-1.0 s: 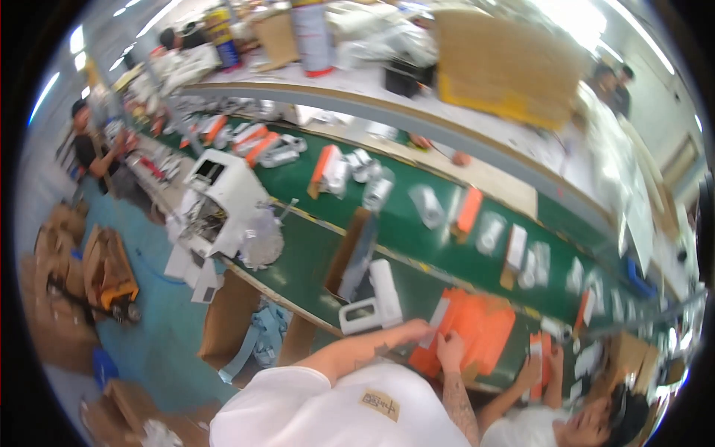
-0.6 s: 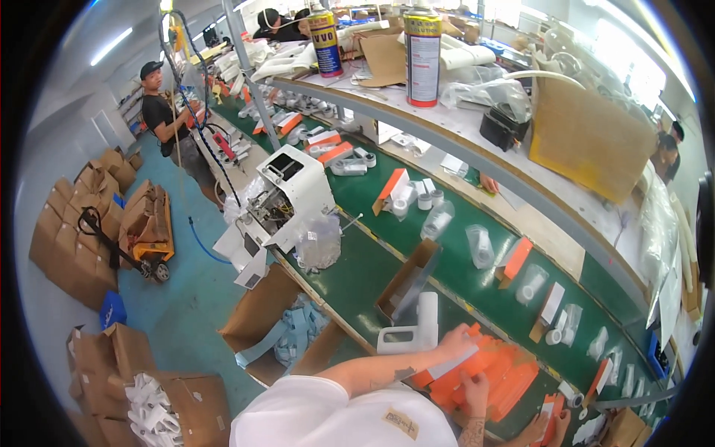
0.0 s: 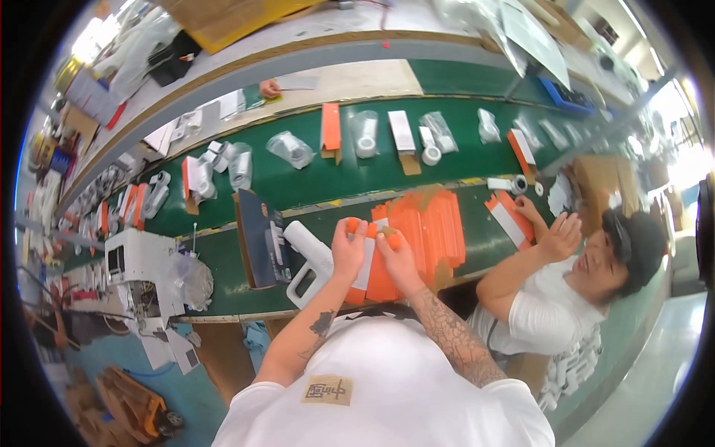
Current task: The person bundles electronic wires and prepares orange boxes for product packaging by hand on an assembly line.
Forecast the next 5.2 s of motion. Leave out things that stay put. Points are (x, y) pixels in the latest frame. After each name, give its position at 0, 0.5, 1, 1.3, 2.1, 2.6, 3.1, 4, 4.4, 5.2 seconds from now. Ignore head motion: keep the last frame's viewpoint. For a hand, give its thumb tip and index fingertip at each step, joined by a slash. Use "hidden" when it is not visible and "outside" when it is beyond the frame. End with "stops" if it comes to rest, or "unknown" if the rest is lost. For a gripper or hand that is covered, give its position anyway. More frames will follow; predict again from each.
orange and white carton: (362, 264) (388, 268) (391, 266) (393, 267) (413, 268) (433, 251) (436, 261) (413, 263) (448, 300) (432, 323)
left hand: (364, 224)/(360, 226) (387, 236)/(384, 236) (387, 232)/(380, 219) (392, 239)/(388, 228) (412, 244)/(414, 235) (429, 231)/(430, 217) (432, 262)/(432, 253) (430, 271)/(387, 254) (460, 306)/(424, 289) (448, 324)/(425, 316)
right hand: (380, 236)/(379, 233) (404, 235)/(410, 235) (404, 241)/(395, 233) (401, 243)/(398, 233) (425, 247)/(420, 238) (443, 237)/(440, 227) (449, 266)/(446, 249) (419, 294)/(423, 266) (452, 333)/(450, 310) (456, 360)/(458, 336)

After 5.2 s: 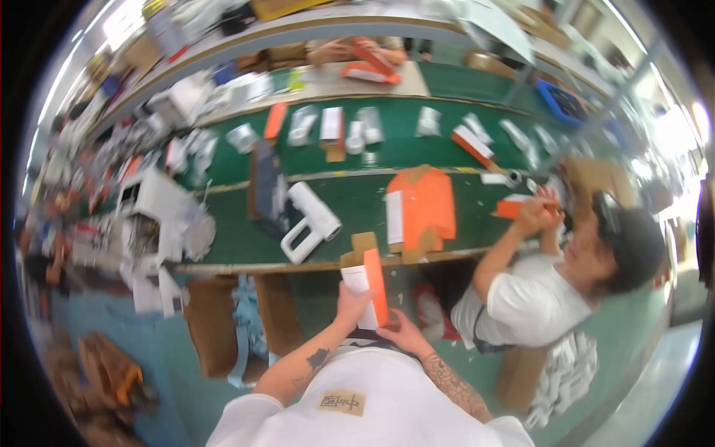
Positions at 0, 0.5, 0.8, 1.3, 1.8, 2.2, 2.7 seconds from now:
orange and white carton: (365, 287) (368, 230) (381, 202) (402, 138) stops
left hand: (379, 291)/(361, 281) (385, 232)/(365, 221) (394, 198)/(368, 190) (406, 151)/(386, 142) (410, 212)/(395, 208) (409, 206)/(400, 211) (401, 161)/(379, 141)
right hand: (382, 330)/(393, 311) (390, 303)/(398, 299) (398, 301)/(405, 300) (422, 246)/(426, 245) (422, 214)/(434, 203) (421, 217)/(431, 211) (446, 231)/(451, 230)

